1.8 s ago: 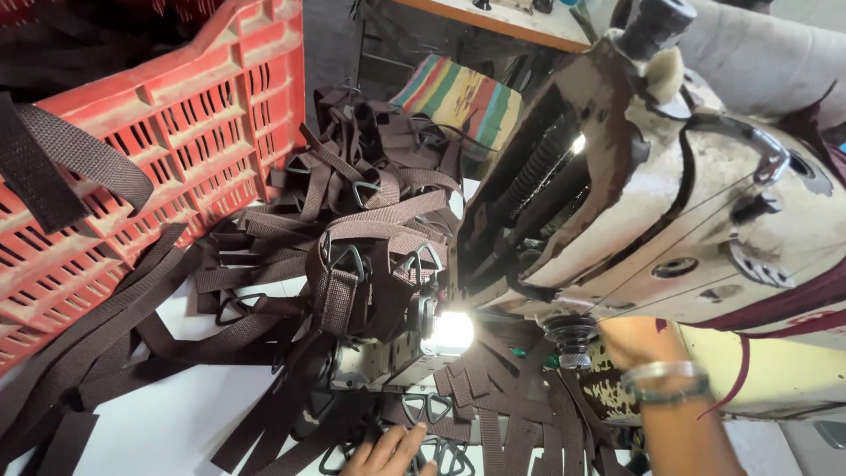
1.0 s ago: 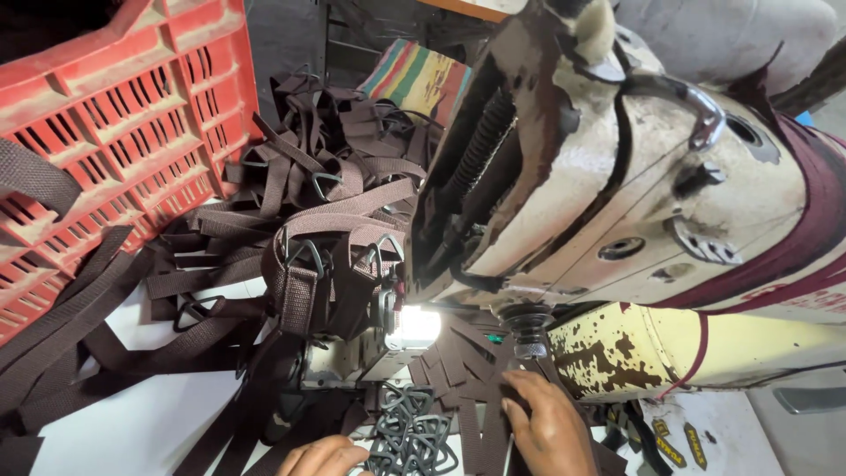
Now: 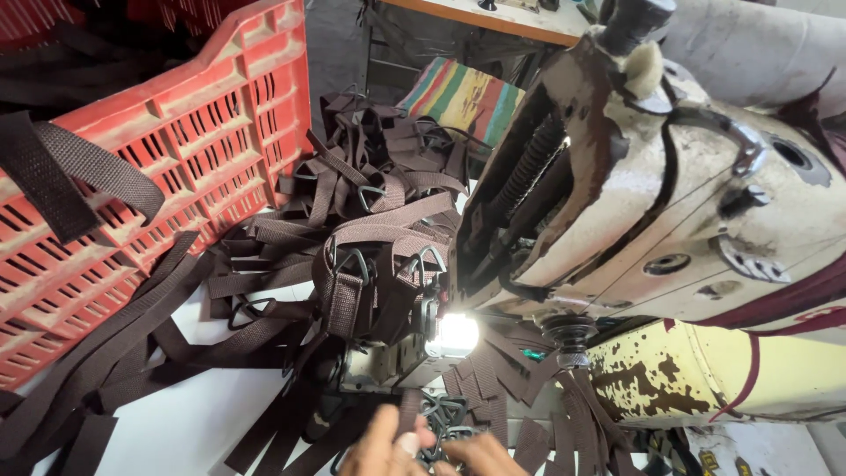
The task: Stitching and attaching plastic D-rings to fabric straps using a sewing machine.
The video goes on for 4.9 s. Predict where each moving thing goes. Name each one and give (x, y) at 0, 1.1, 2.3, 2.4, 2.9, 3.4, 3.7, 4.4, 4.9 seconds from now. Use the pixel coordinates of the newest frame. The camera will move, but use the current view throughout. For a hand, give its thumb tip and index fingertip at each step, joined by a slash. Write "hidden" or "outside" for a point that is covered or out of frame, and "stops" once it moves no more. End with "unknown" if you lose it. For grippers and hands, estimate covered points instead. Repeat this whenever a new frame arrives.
short brown webbing strap: (410, 411) (420, 459) (389, 429) (398, 442) (414, 435) (381, 409) (382, 405) (387, 399) (386, 407)
black triangular plastic ring: hidden (435, 444) (398, 449) (399, 461) hidden hidden hidden hidden hidden
left hand: (411, 435)/(416, 421) (396, 468)/(419, 445) (378, 393)/(374, 369) (396, 401)/(399, 379) (408, 410)/(415, 390) (369, 391)/(378, 374) (369, 391)/(377, 372) (379, 380)/(385, 366) (379, 378)/(388, 366)
right hand: (442, 471)/(436, 451) (458, 441)/(445, 428) (450, 450)/(449, 439) (440, 446)/(437, 438) (426, 425)/(429, 423) (389, 406)/(391, 404) (390, 403)/(391, 400) (395, 394)/(394, 394) (396, 394)/(390, 396)

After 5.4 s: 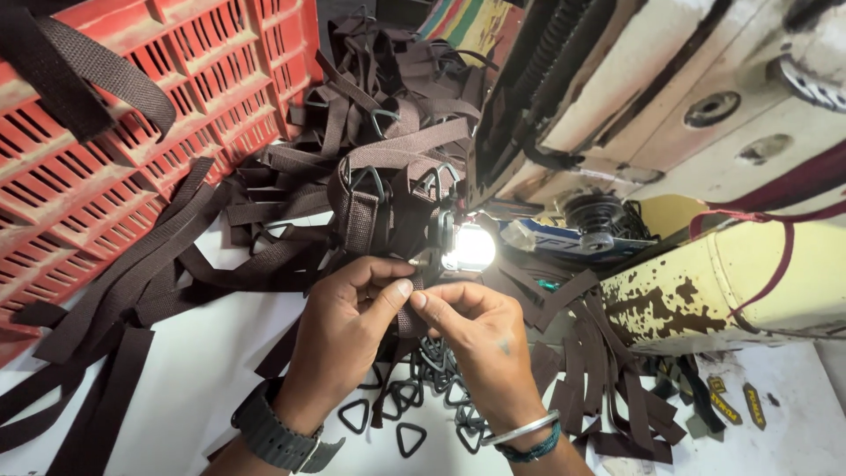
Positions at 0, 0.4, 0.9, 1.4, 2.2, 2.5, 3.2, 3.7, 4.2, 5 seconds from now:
short brown webbing strap: (407, 319) (410, 319) (418, 327) (429, 342) (442, 314) (439, 284) (439, 274) stops
black triangular plastic ring: hidden hidden hidden (430, 377) (443, 352) (443, 319) (443, 309) (443, 302) (443, 302) hidden
long brown webbing strap: hidden hidden hidden hidden hidden hidden hidden (97, 319) (240, 305) (513, 323)
left hand: (404, 285)/(412, 276) (403, 287)/(411, 275) (411, 299)/(418, 291) (425, 317)/(429, 301) (434, 297)/(437, 270) (433, 255)/(424, 233) (421, 238)/(417, 215) (160, 339)/(124, 318) (260, 299)/(247, 276) (441, 276)/(442, 292)
right hand: (420, 299)/(414, 303) (420, 299)/(416, 304) (430, 309)/(431, 302) (438, 340)/(430, 338) (452, 324)/(443, 327) (450, 284)/(437, 297) (459, 273)/(443, 286) (480, 317)/(468, 322) (431, 342)/(422, 319) (497, 283)/(492, 275)

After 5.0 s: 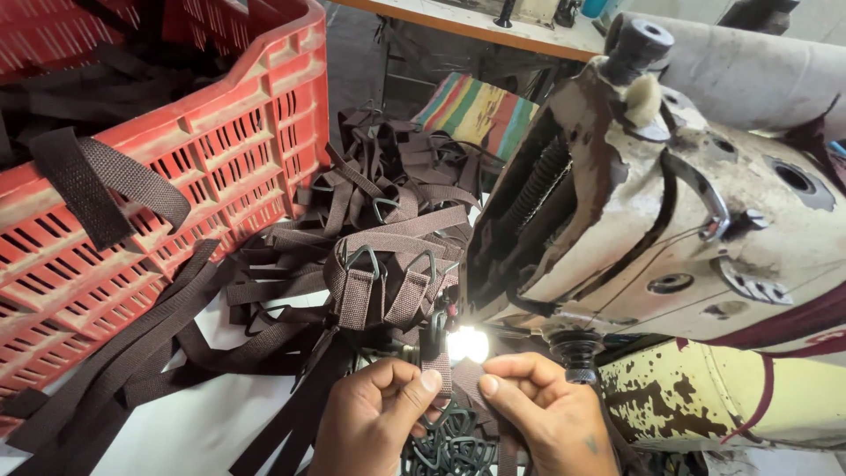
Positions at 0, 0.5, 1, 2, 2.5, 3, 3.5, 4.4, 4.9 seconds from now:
short brown webbing strap: (439, 377) (439, 376) (438, 375) (440, 380) (435, 362) (432, 351) (434, 351) hidden hidden
black triangular plastic ring: hidden hidden hidden (437, 409) (433, 387) (436, 367) (437, 368) hidden hidden
long brown webbing strap: (508, 430) (480, 401) (468, 400) (483, 402) (479, 382) (485, 368) (483, 368) (430, 271) (420, 266)
left hand: (434, 380)/(435, 396) (436, 378)/(438, 397) (437, 375)/(430, 381) (430, 370)/(426, 362) (424, 343)/(424, 324) (427, 322)/(424, 308) (426, 318)/(430, 299) (422, 343)/(413, 303) (406, 342)/(409, 303)
right hand: (491, 386)/(487, 375) (470, 372)/(461, 363) (455, 368)/(450, 367) (434, 412)/(418, 431) (429, 394)/(411, 410) (435, 374)/(414, 393) (435, 377)/(413, 390) (468, 347)/(469, 341) (473, 358)/(475, 360)

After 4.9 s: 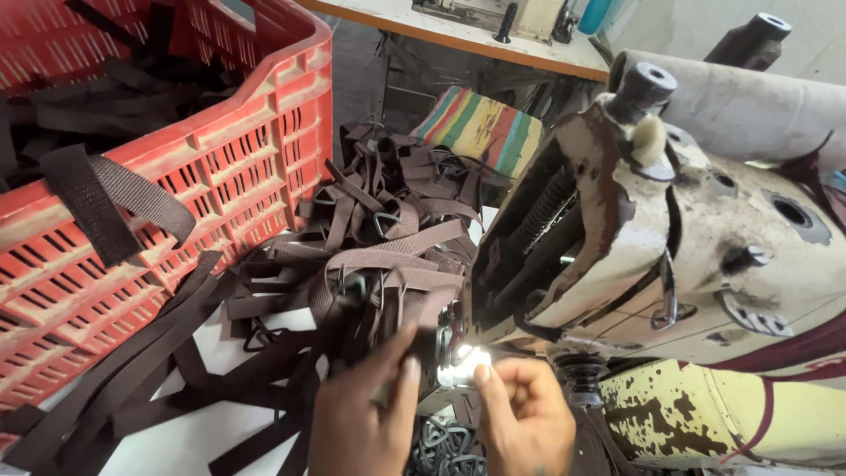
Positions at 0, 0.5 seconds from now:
left hand: (415, 358)/(417, 318) (444, 456)/(431, 408)
right hand: (481, 374)/(483, 375) (440, 402)/(429, 412)

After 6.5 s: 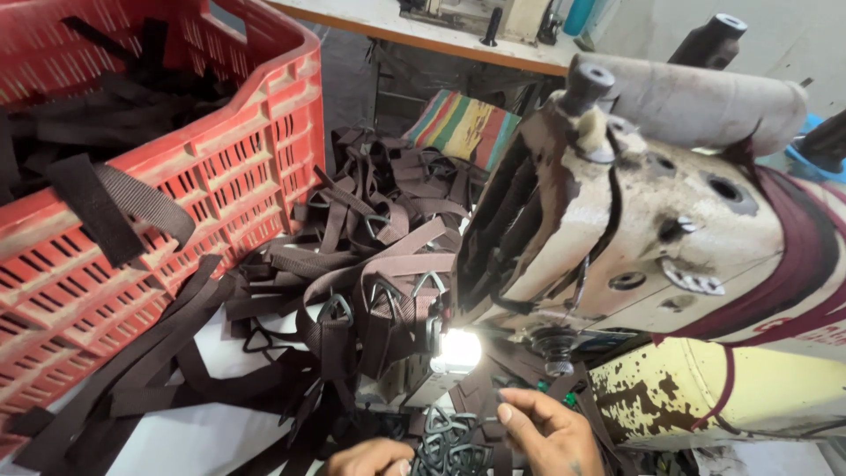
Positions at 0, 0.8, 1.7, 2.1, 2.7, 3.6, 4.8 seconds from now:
short brown webbing strap: hidden hidden (548, 458) (456, 431) (447, 457) (413, 442) (431, 397)
black triangular plastic ring: hidden (450, 464) outside (456, 414) (442, 445) (419, 466) hidden
left hand: (401, 462)/(402, 455) outside/(437, 455) outside/(439, 470) (448, 450)/(463, 425) (426, 454)/(438, 449) (403, 406)/(400, 386) (427, 375)/(421, 357)
right hand: (508, 411)/(503, 399) (463, 460)/(466, 458) (545, 450)/(559, 439) (489, 434)/(487, 426) (460, 436)/(450, 426) outside/(451, 465) (436, 405)/(431, 421)

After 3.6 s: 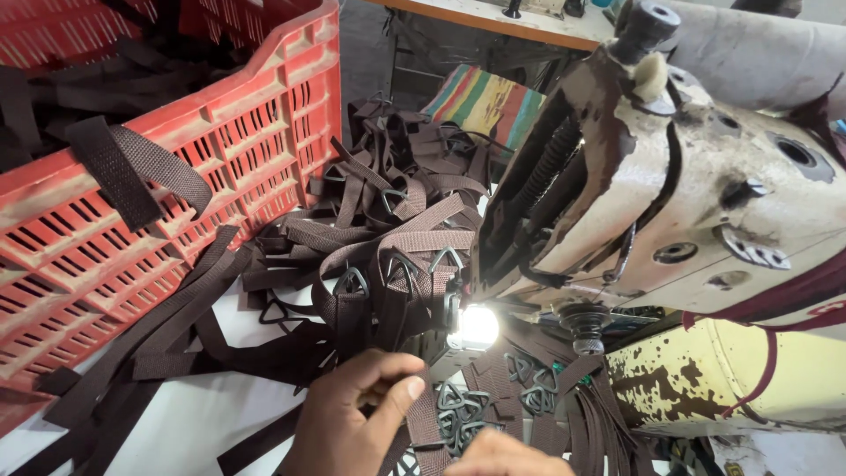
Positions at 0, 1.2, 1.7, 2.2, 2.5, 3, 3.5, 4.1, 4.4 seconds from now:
short brown webbing strap: (423, 423) (441, 378) (430, 366) (451, 355) stops
black triangular plastic ring: (430, 447) hidden hidden hidden hidden (454, 390) stops
long brown webbing strap: hidden hidden hidden (129, 356) (113, 361) (153, 364) (132, 381) (507, 399) (492, 381)
left hand: (415, 387)/(411, 366) (439, 356)/(433, 337) (416, 328)/(420, 300) (156, 385)/(142, 367) (156, 393)/(120, 375) (144, 384)/(139, 381) (64, 335)/(84, 336) (448, 376)/(424, 347) (444, 368)/(442, 362)
right hand: (473, 464)/(463, 447) (447, 386)/(442, 402) (443, 360)/(431, 378) unknown

